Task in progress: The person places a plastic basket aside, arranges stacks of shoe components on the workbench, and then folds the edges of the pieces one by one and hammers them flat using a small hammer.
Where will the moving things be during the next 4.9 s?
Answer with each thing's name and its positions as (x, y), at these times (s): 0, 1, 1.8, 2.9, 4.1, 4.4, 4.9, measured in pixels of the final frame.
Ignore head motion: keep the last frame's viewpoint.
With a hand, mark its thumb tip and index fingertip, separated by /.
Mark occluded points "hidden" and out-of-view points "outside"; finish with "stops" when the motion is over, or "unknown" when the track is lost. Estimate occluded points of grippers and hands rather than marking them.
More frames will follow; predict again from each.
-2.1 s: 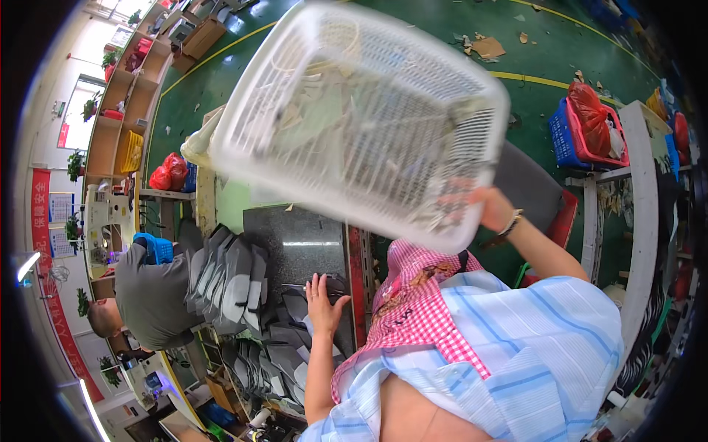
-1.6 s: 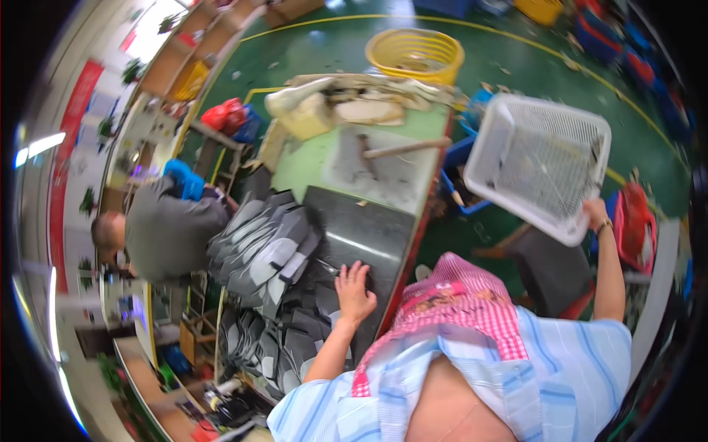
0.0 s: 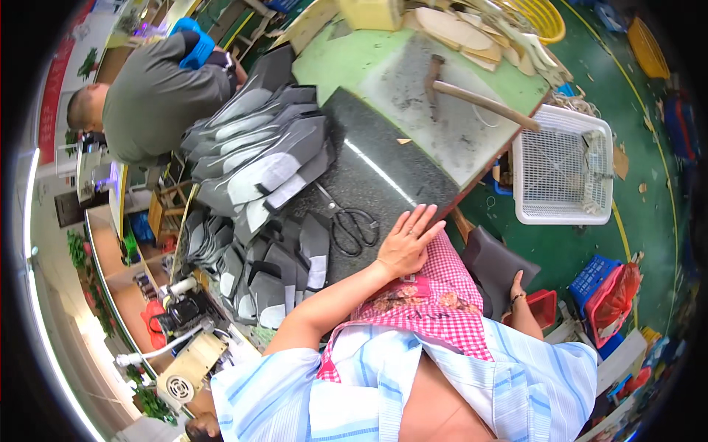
stack of grey shoe pieces: (279, 274) (279, 274) (278, 283) outside stops
stack of grey shoe pieces: (214, 250) (214, 250) (214, 250) (214, 250) (314, 68) (345, 46) (345, 46)
grey shoe piece with white patch: hidden hidden hidden hidden hidden (317, 108) (373, 78)
left hand: (423, 245)/(441, 221) (387, 277)/(382, 267) (337, 292)/(296, 311) (292, 228)/(258, 219) (376, 149)/(362, 131) (346, 137)/(325, 112) (307, 100)/(308, 84)
right hand: (515, 269)/(523, 282) (501, 235)/(504, 234) (274, 237)/(274, 218) (316, 211)/(276, 186) (370, 13)/outside (423, 17)/outside (363, 67)/(360, 66)

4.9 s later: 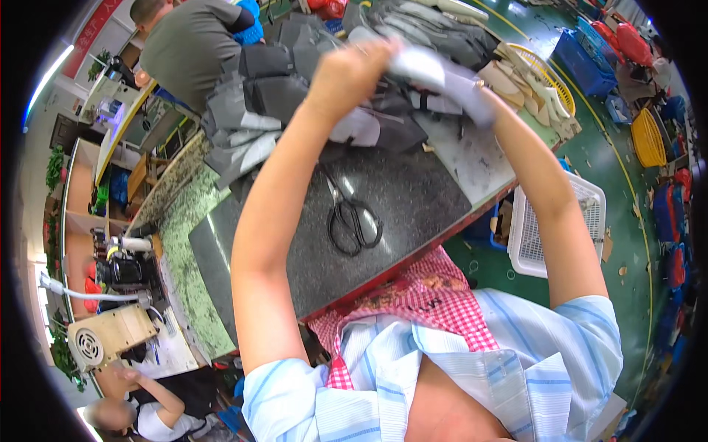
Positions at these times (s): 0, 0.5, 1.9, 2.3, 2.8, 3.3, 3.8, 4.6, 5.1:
small wooden-handled hammer: (504, 147) (504, 147) (404, 246) (385, 222) (374, 218) (363, 238) (347, 258) (322, 266) (307, 288)
black scissors: (348, 214) (356, 214) (522, 117) stops
grey shoe piece with white patch: (426, 72) (293, 220) (345, 276) (348, 277) (352, 274) (354, 283) (357, 287) (371, 268) (371, 264)
left hand: (368, 63)/(378, 47) (269, 265)/(260, 229) (359, 235)/(357, 218) (364, 232)/(365, 226) (359, 250)/(360, 237) (354, 261)/(357, 248) (343, 281)/(342, 271) (335, 277)/(335, 272) (319, 296)/(320, 289)
right hand: (407, 78)/(401, 80) (363, 231)/(362, 212) (430, 248)/(431, 235) (404, 240)/(401, 232) (394, 235)/(393, 224) (393, 243)/(384, 232) (377, 260)/(365, 250) (355, 262)/(352, 254) (348, 283)/(339, 275)

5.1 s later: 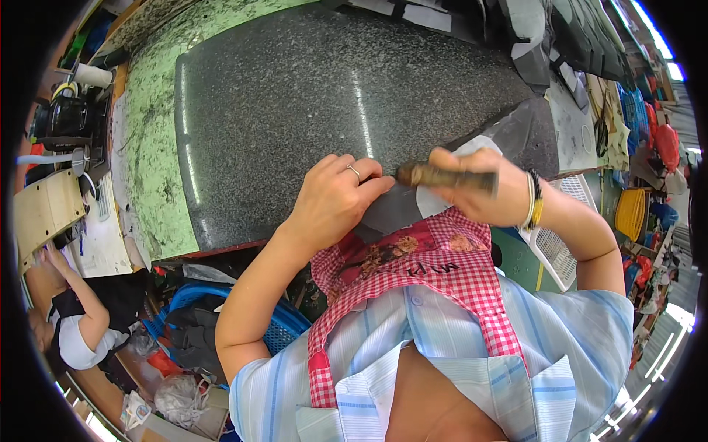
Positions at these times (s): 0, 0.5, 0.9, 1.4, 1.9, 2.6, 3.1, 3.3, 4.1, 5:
small wooden-handled hammer: (450, 178) (442, 157) (437, 131) (604, 149) (530, 19) (511, 191) (502, 146) (515, 124) (475, 166) (483, 133)
grey shoe piece with white patch: (454, 177) (449, 184) (446, 179) (213, 40) (204, 62) stops
grey shoe piece with white patch: (536, 24) (536, 24) (536, 24) (536, 24) (516, 0) (430, 190) (434, 189) (426, 191) (412, 213) (454, 182)
left hand: (376, 193)/(383, 184) (370, 201)/(369, 189) (380, 196)/(373, 182) (214, 81)/(212, 34) (518, 79)/(531, 72) (451, 141)/(449, 129) (442, 164)/(449, 146) (442, 175)/(454, 155) (391, 206)/(399, 195) (411, 184)/(417, 175)
right hand: (442, 190)/(431, 173) (422, 182)/(415, 172) (431, 156)/(424, 148) (601, 111)/(594, 110) (517, 28)/(541, 15) (503, 199)/(492, 182) (497, 152)/(493, 140) (499, 142)/(494, 127) (463, 184)/(443, 161) (474, 163)/(457, 148)

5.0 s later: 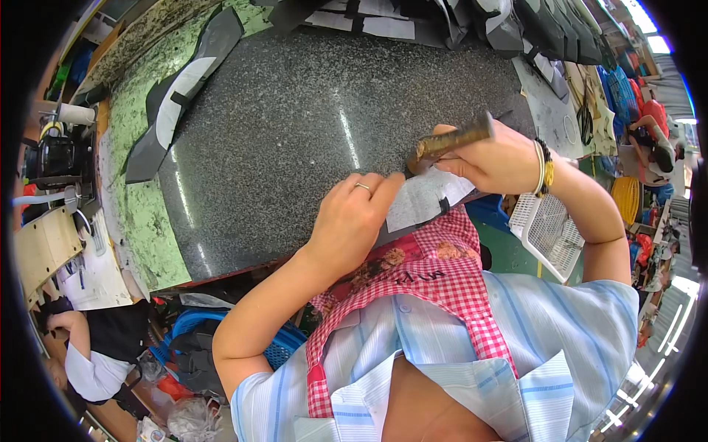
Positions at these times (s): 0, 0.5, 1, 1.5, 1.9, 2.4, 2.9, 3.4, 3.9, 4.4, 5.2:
small wooden-handled hammer: (454, 141) (440, 171) (405, 213) (391, 218) (377, 208) (478, 116) (546, 151) (533, 154) (532, 150) (537, 149) outside
grey shoe piece with white patch: (429, 194) (421, 199) (418, 192) (418, 189) (418, 195) (417, 171) (203, 97) hidden hidden (202, 103) (172, 105)
left hand: (387, 200)/(391, 190) (358, 217)/(365, 207) (339, 225)/(339, 212) (325, 225)/(320, 216) (333, 237)/(330, 230) (393, 208)/(394, 157) (219, 110)/(190, 66) unknown
right hand: (447, 174)/(428, 160) (431, 202)/(416, 181) (398, 227)/(389, 208) (387, 232)/(374, 209) (368, 219)/(358, 207) (448, 100)/(430, 86) (537, 124)/(527, 107) (520, 135)/(511, 118) (513, 131)/(502, 116) (526, 125)/(519, 111) outside

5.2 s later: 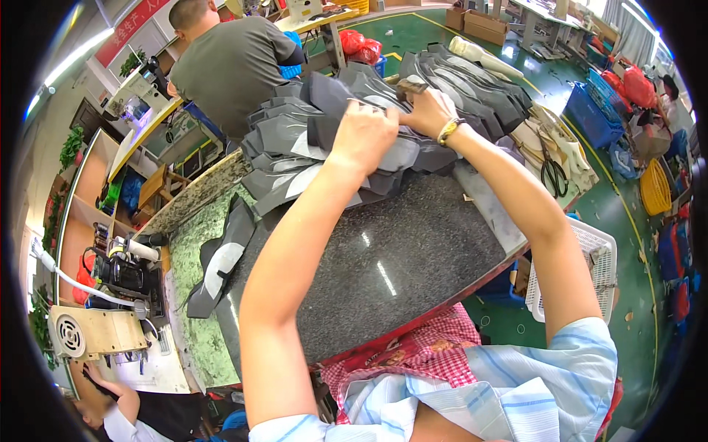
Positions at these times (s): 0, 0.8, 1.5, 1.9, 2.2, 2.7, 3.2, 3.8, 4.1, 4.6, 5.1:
small wooden-handled hammer: (416, 93) (436, 300) (426, 265) (411, 301) (399, 299) (376, 303) (401, 276) (376, 314) (365, 316) (357, 291) (516, 179)
grey shoe piece with white patch: (387, 149) (367, 330) (364, 335) (373, 338) (371, 341) (371, 344) (394, 312) (390, 308) (394, 311) (393, 308) (214, 265)
left hand: (388, 141)/(388, 121) (389, 280)/(389, 265) (387, 310)/(391, 293) (374, 317)/(378, 304) (366, 332)/(367, 321) (337, 349)/(340, 339) (359, 320)/(359, 313) (339, 337)/(335, 326) (342, 340)/(335, 329) (372, 339)/(356, 320) (209, 297)/(197, 283)
right hand: (390, 117)/(406, 95) (428, 313)/(425, 297) (417, 285)/(407, 278) (405, 308)/(394, 296) (391, 310)/(379, 303) (378, 325)/(362, 320) (395, 295)/(390, 288) (373, 325)/(365, 312) (358, 323)/(352, 315) (352, 304)/(349, 295) (484, 142)/(482, 138)

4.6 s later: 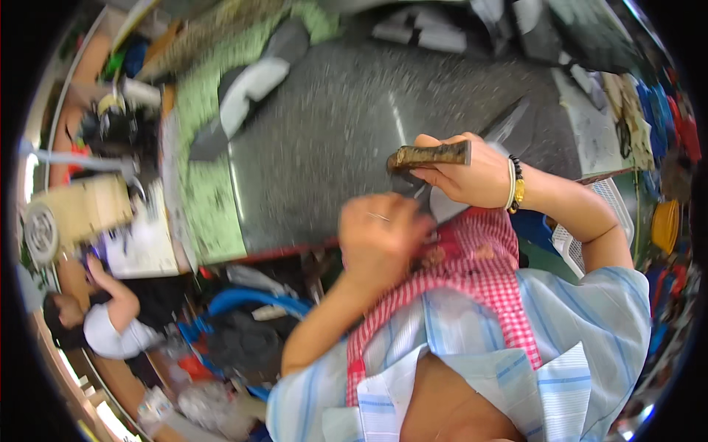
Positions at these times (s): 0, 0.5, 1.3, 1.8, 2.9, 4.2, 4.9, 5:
small wooden-handled hammer: (433, 156) (603, 107) (554, 2) (503, 202) (478, 201) (493, 151) (449, 198) (446, 186)
grey shoe piece with white patch: (459, 190) (220, 115) stops
grey shoe piece with white patch: hidden outside (489, 179) (414, 218) (413, 227) (465, 198) (456, 200) (456, 203)
left hand: (429, 224)/(418, 196) (211, 153)/(197, 133) (490, 167)/(485, 139) (455, 171)/(450, 157) (410, 209)/(422, 191) (417, 208)/(422, 198) (386, 215)/(382, 201) (386, 220)/(382, 207)
right hand: (422, 172)/(419, 160) (587, 58)/(580, 54) outside (492, 227)/(492, 193) (476, 197)/(462, 182) (479, 188)/(467, 175) (436, 211)/(430, 194) (432, 207)/(426, 194)

